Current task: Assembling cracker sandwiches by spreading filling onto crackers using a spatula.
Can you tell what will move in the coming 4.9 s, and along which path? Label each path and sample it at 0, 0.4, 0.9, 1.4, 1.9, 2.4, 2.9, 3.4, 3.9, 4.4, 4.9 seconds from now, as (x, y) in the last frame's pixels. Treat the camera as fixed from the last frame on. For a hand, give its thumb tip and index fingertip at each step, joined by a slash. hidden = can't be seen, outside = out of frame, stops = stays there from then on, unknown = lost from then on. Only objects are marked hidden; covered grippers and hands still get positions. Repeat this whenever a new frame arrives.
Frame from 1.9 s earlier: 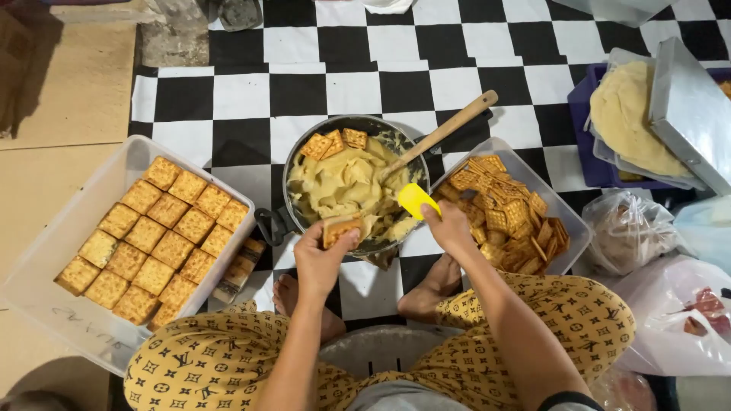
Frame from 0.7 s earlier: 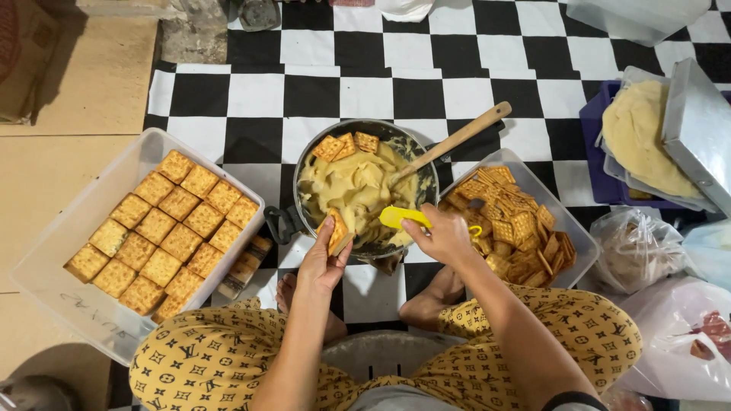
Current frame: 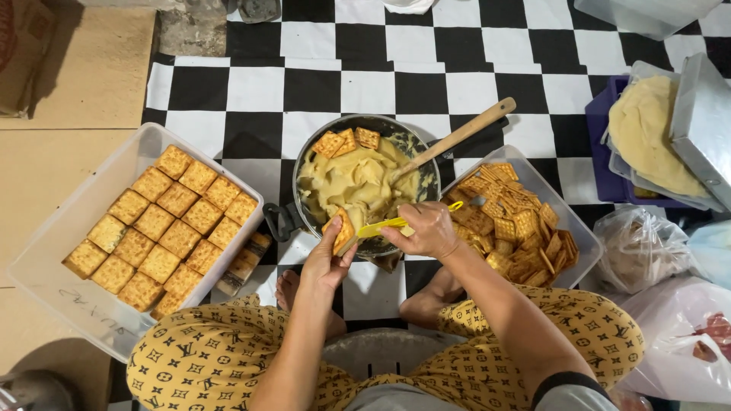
yellow plastic spatula: (377, 228) (378, 229) (381, 221) (385, 210) (383, 207) (381, 208) (406, 225) (448, 237) (382, 230) (413, 204) (449, 215)
filled cracker sandwich: (340, 232) (342, 232) (353, 238) (359, 243) (356, 239) (358, 235) (342, 223) (355, 236) (354, 228) stops
left hand: (337, 220)/(341, 229) (342, 221)/(344, 230) (352, 227)/(355, 233) (356, 235)/(358, 239) (369, 239)/(356, 229) (374, 239)/(359, 227) (339, 219)/(334, 216) (358, 237)/(350, 225) (363, 231)/(352, 218) (374, 234)/(358, 224) (369, 238)/(353, 221)
right hand: (383, 228)/(410, 225) (385, 229)/(411, 222) (388, 221)/(411, 216) (393, 209)/(410, 210) (391, 204)/(406, 210) (390, 205)/(407, 210) (418, 235)/(423, 244) (460, 241)/(471, 241) (393, 241)/(411, 236) (418, 213)/(432, 217) (456, 220)/(470, 225)

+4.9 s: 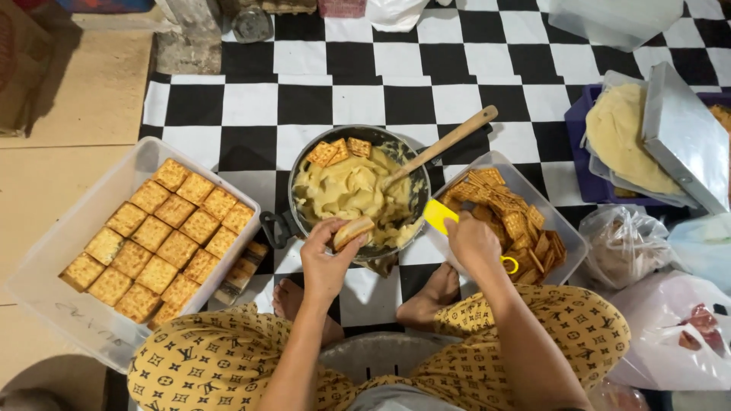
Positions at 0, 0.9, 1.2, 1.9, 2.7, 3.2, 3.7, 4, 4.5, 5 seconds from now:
yellow plastic spatula: (440, 217) (401, 216) (418, 216) (371, 236) (372, 232) (384, 226) (421, 222) (446, 228) (377, 230) (420, 218)
filled cracker sandwich: (353, 232) (363, 234) (344, 228) (348, 240) (348, 239) (358, 238) (351, 233) (357, 236) (353, 238) (366, 239)
left hand: (363, 238)/(347, 223) (367, 243)/(360, 229) (356, 239)/(339, 222) (360, 246)/(351, 226) (363, 240)/(354, 227) (368, 242)/(360, 225) (366, 239)/(347, 226) (372, 245)/(350, 220) (364, 242)/(356, 226) (374, 248)/(358, 231)
right hand: (446, 222)/(461, 226) (408, 223)/(424, 228) (425, 220)/(437, 228) (385, 245)/(405, 246) (385, 241)/(405, 244) (396, 235)/(415, 241) (428, 226)/(434, 236) (451, 233)/(465, 242) (391, 237)/(407, 244) (426, 222)/(436, 233)

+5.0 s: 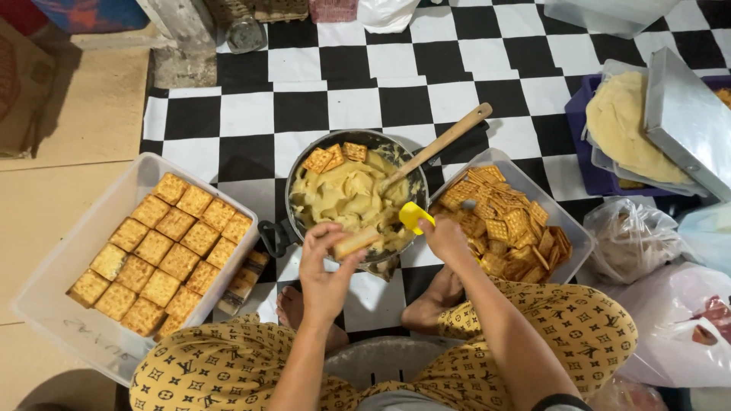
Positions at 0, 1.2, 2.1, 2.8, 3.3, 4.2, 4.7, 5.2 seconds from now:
yellow plastic spatula: (415, 217) (331, 237) (354, 251) (331, 291) (344, 249) (357, 223) (347, 221) (385, 221)
filled cracker sandwich: (356, 242) (257, 293) (285, 314) (294, 317) (294, 307) (198, 269) (75, 291) (129, 327)
left hand: (365, 251)/(348, 235) (247, 306)/(247, 281) (292, 331)/(280, 310) (302, 338)/(293, 308) (300, 326)/(288, 293) (167, 286)/(189, 278) (53, 311)/(56, 326) (103, 333)/(98, 347)
right hand: (420, 221)/(432, 230) (312, 299)/(314, 258) (354, 299)/(368, 234) (341, 293)/(357, 288) (356, 254)/(357, 259) (368, 237)/(361, 244) (362, 237)/(358, 242) (397, 232)/(396, 236)

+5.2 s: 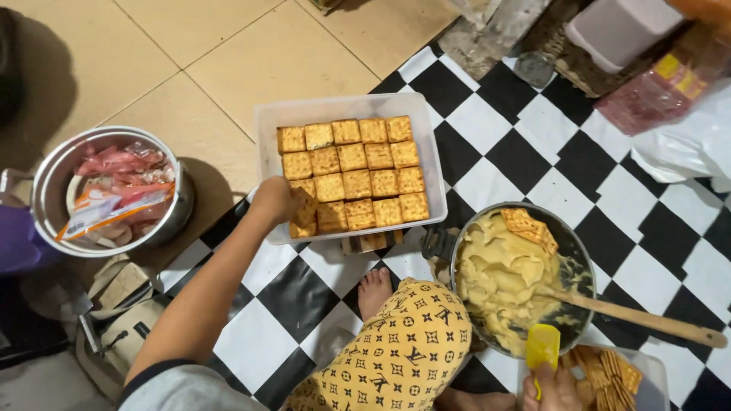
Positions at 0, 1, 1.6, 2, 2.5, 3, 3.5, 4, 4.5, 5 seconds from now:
yellow plastic spatula: (543, 347) (530, 343) outside outside outside outside (522, 273) (497, 259) (479, 264) (549, 285)
filled cracker sandwich: (303, 208) (303, 219) hidden hidden hidden hidden (310, 225) stops
square cracker: hidden hidden hidden hidden hidden (548, 353) (456, 266) (452, 253) (439, 248) (449, 252)
left hand: (297, 202)/(284, 205) (291, 212)/(287, 214) (410, 209)/(394, 199) (586, 385)/(576, 382) (562, 379)/(551, 345) (543, 362)/(543, 344) (452, 273)/(452, 261) (424, 246)/(448, 249) (433, 259)/(434, 251) (442, 254)/(444, 246)
right hand: (546, 368)/(538, 368) (530, 363)/(519, 365) outside outside outside outside (517, 297)/(524, 294) (489, 283)/(490, 278) (473, 284)/(473, 269) (522, 284)/(505, 286)

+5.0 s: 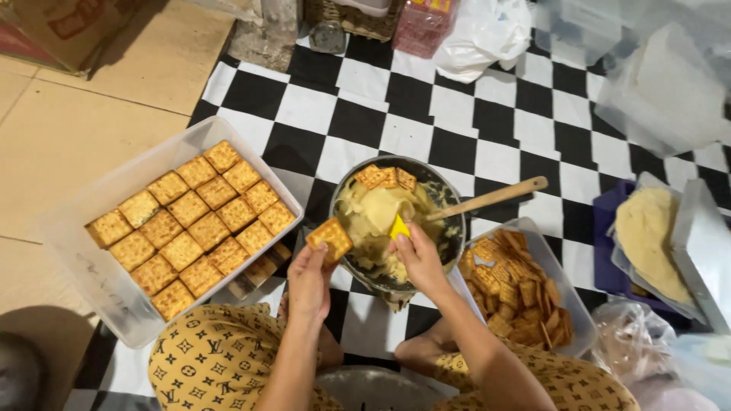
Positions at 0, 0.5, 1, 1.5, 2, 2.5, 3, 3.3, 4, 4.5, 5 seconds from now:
yellow plastic spatula: (399, 226) (384, 251) (411, 264) (392, 256) (389, 266) stops
square cracker: (329, 240) (368, 260) (370, 270) (345, 258) (337, 248) (337, 251) (352, 268) (359, 269) (376, 279) (381, 284) (383, 285)
square cracker: (370, 177) (370, 177) (370, 177) (370, 177) (365, 173) (383, 175) (383, 268) (378, 266) (379, 274) (383, 277) (386, 278)
left hand: (322, 246)/(322, 236) (348, 256)/(363, 248) (352, 263)/(369, 257) (327, 257)/(339, 240) (319, 249)/(335, 246) (318, 249)/(336, 241) (329, 256)/(354, 247) (377, 277)/(359, 253) (379, 292)/(366, 267) (383, 291)/(373, 272) (389, 290)/(377, 275)
right hand: (396, 231)/(386, 241) (410, 270)/(403, 260) (441, 283)/(432, 268) (419, 270)/(416, 265) (363, 180)/(380, 176) (395, 178)/(396, 178) (393, 263)/(401, 261) (386, 266)/(396, 265) (376, 290)/(387, 264) (387, 293)/(397, 275) (394, 291)/(402, 275)

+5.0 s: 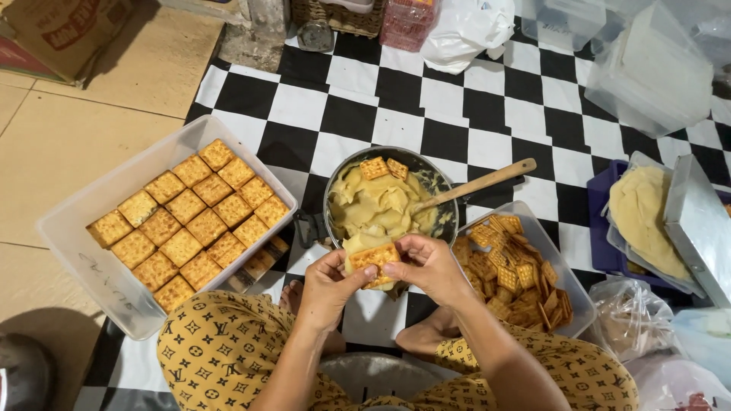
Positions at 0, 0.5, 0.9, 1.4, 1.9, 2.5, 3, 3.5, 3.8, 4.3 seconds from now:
yellow plastic spatula: (383, 257) (383, 257) (375, 262) (407, 237) (447, 229) (427, 246) (427, 246) (434, 237) stops
square cracker: (371, 268) (346, 260) (346, 268) (353, 252) (371, 249) (396, 244) (396, 249) (408, 244) (412, 247) (388, 244)
square cracker: (373, 261) (352, 249) (354, 260) hidden hidden hidden hidden (447, 239) (453, 239) (434, 235)
left hand: (377, 272)/(365, 260) (358, 256)/(346, 251) (360, 264)/(344, 264) (356, 254)/(345, 246) (391, 243)/(399, 221) (397, 254)/(402, 228) (402, 253)/(407, 231) (405, 252)/(410, 230) (409, 248)/(412, 229) (400, 252)/(393, 231)
right hand: (382, 273)/(389, 258) (402, 241)/(404, 226) (386, 266)/(388, 251) (416, 269)/(425, 253) (460, 247)/(450, 257) (441, 262)/(444, 266) (443, 258)/(449, 269) (446, 252)/(451, 261) stops

